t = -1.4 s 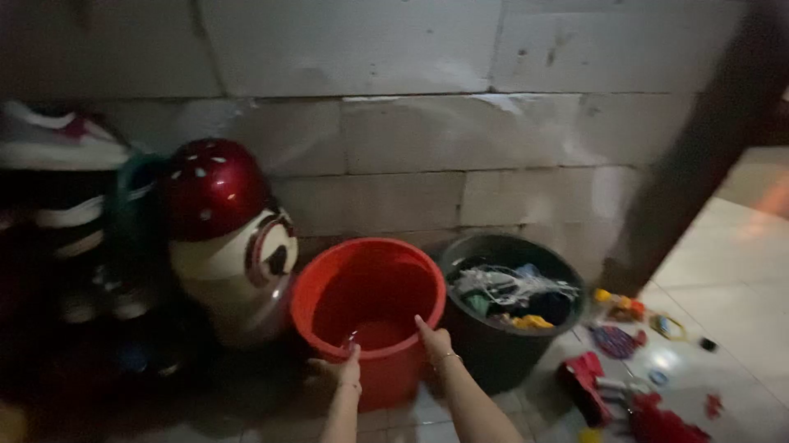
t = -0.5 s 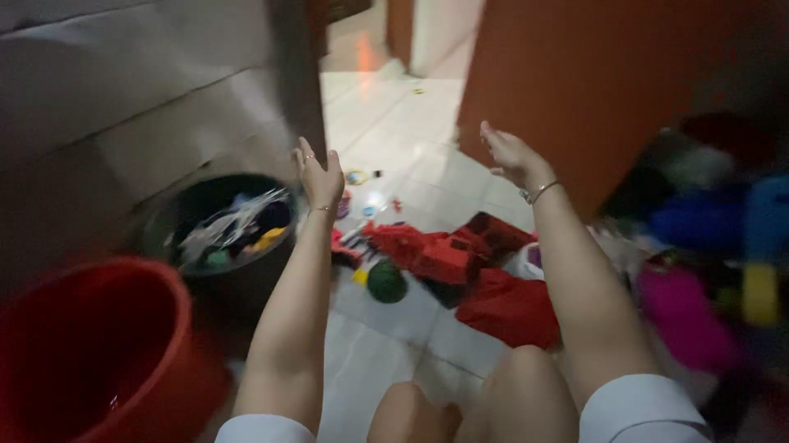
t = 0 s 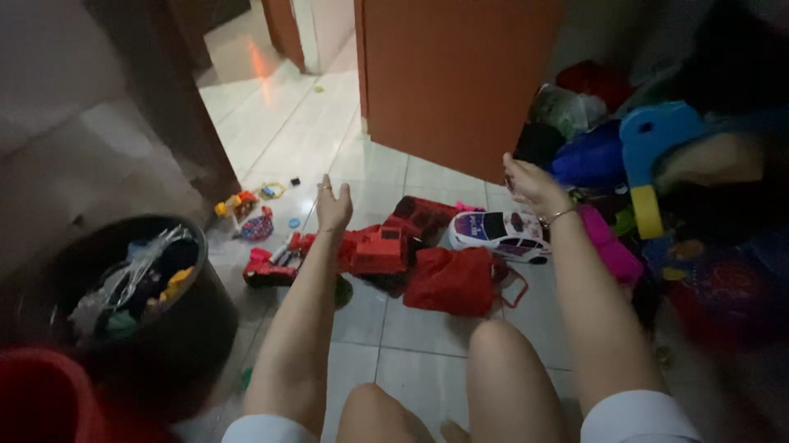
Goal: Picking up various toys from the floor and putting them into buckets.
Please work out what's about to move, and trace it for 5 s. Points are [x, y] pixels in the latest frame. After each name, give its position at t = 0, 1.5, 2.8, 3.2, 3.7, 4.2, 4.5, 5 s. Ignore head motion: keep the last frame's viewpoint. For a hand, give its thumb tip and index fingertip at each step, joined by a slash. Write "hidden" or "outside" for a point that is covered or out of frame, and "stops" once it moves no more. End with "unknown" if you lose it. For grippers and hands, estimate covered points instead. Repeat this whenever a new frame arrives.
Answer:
large red toy excavator: [372, 251] [375, 255] [388, 237] [356, 206] [271, 182] outside outside outside
left hand: [345, 186]/[323, 176] [348, 243]/[323, 247] [330, 262]/[320, 263] [304, 272]/[306, 268] [311, 287]/[273, 277] [69, 352]/outside outside outside
right hand: [508, 157]/[504, 169] [355, 246]/[350, 221] [377, 218]/[373, 207] [348, 170]/[344, 156] [211, 87]/[199, 55] outside outside outside

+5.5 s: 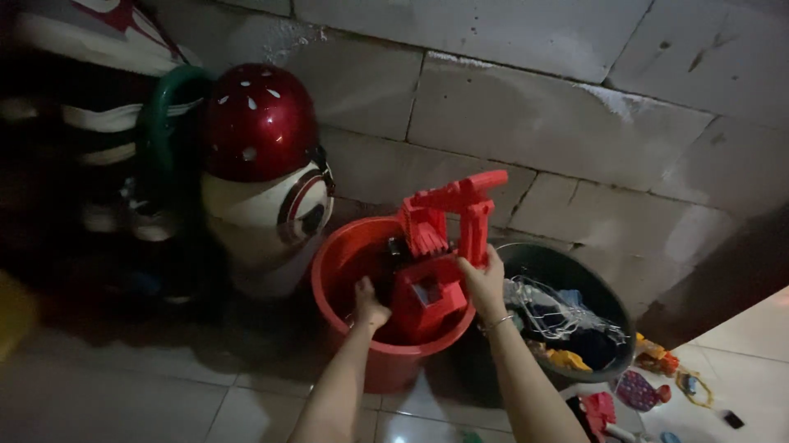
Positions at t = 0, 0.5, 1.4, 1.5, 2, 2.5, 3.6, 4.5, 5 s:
large red toy excavator: [438, 265] [434, 271] [438, 274] [438, 275] [428, 298] stops
left hand: [384, 310]/[371, 280] [410, 313]/[379, 272] [405, 299]/[375, 275] [397, 289]/[373, 266] [557, 297]/[531, 250] outside/[744, 402] outside outside outside
right hand: [459, 260]/[467, 244] [451, 267]/[462, 255] [459, 289]/[489, 291] [466, 295]/[506, 293] [696, 342]/[685, 324] outside outside outside outside

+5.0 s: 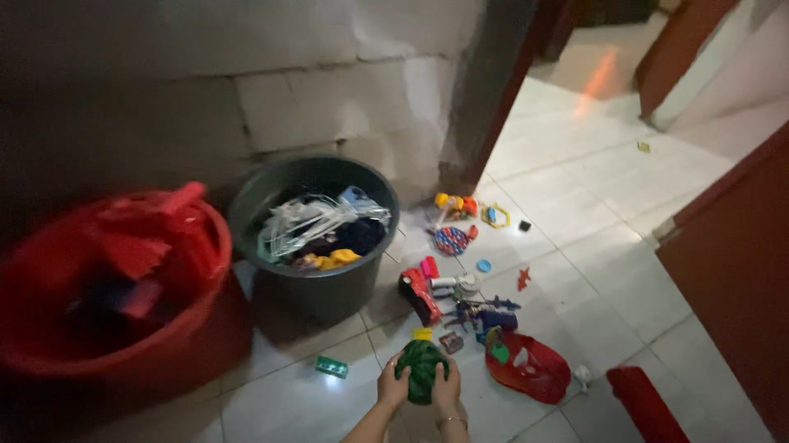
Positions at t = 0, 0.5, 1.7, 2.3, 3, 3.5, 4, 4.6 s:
green watermelon ball: [420, 368] [329, 331] outside [9, 278] outside outside hidden hidden
left hand: [409, 365]/[401, 351] [300, 342]/[292, 318] outside [50, 295]/[5, 292] [17, 283]/outside [222, 200]/[166, 154] [445, 284]/[433, 250] [448, 302]/[442, 278]
right hand: [439, 358]/[446, 352] [364, 317]/[371, 302] [46, 325]/[49, 283] [48, 335]/[39, 286] [84, 307]/[98, 261] [337, 222]/[363, 179] [523, 288]/[547, 270] [492, 300]/[508, 285]

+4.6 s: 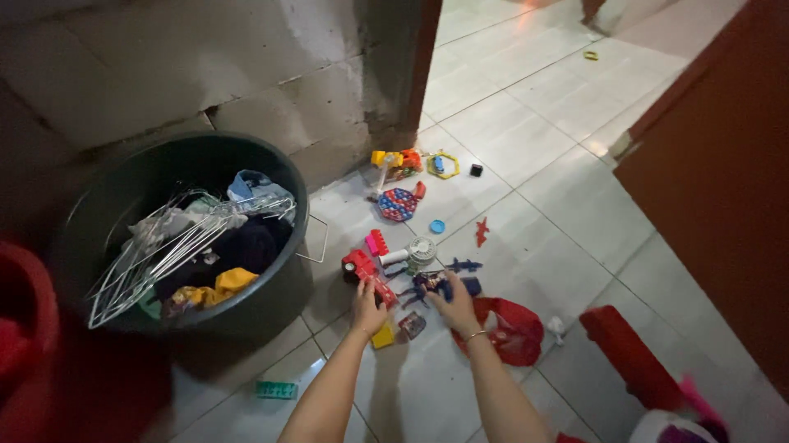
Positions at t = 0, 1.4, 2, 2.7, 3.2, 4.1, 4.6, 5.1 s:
small red toy car: [367, 278] [380, 319] [348, 314] outside outside outside outside outside
left hand: [384, 303]/[372, 276] [370, 321]/[375, 311] [329, 346]/[343, 314] outside outside outside outside outside
right hand: [430, 295]/[446, 271] [398, 322]/[388, 312] [385, 344]/[365, 314] outside outside outside outside outside

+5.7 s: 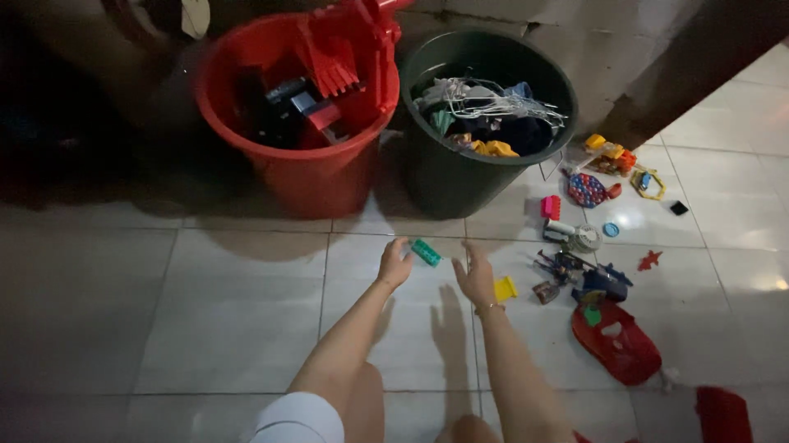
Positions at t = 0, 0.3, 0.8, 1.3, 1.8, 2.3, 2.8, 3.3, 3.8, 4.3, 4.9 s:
teal building block: [425, 252] [425, 252] [426, 257] [427, 260] [438, 217] [374, 140] [303, 146] [271, 163] hidden hidden hidden
left hand: [411, 253]/[406, 238] [408, 258]/[403, 249] [408, 246]/[407, 240] [410, 242]/[413, 240] [412, 202]/[416, 196] [323, 130]/[332, 118] [266, 149]/[255, 133] [243, 154]/[220, 135] [321, 150]/[307, 117] [503, 263]/[506, 237] [494, 296]/[492, 295]
right hand: [453, 260]/[464, 243] [455, 265]/[464, 249] [430, 260]/[443, 242] [433, 254]/[438, 243] [435, 223]/[447, 204] [353, 160]/[365, 133] [299, 152]/[299, 135] [276, 181]/[276, 133] [396, 199]/[411, 173] [563, 316]/[583, 300] [547, 320]/[555, 313]

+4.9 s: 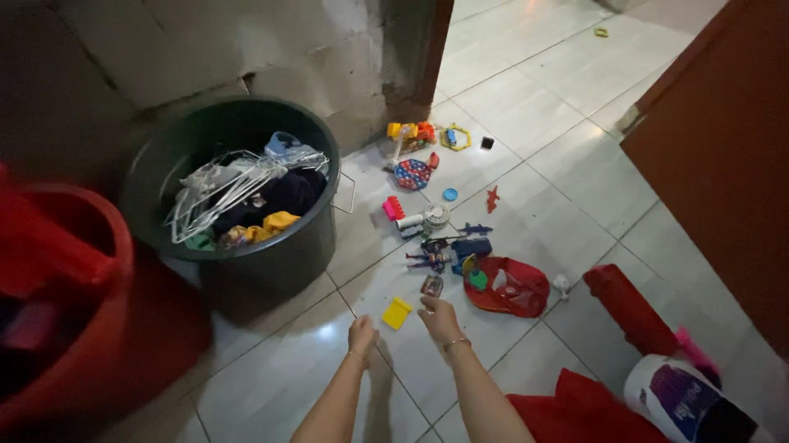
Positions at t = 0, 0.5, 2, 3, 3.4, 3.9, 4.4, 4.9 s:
flat yellow plastic piece: [396, 313] [400, 317] [320, 315] outside [1, 378] hidden hidden hidden
left hand: [371, 317]/[372, 316] [376, 323]/[380, 329] [278, 329]/[293, 319] outside outside outside [298, 370]/[311, 328] [431, 345]/[434, 335]
right hand: [418, 310]/[422, 297] [412, 306]/[411, 297] [337, 339]/[330, 329] outside outside [140, 407]/[147, 361] [453, 379]/[464, 342] [577, 379]/[586, 352]

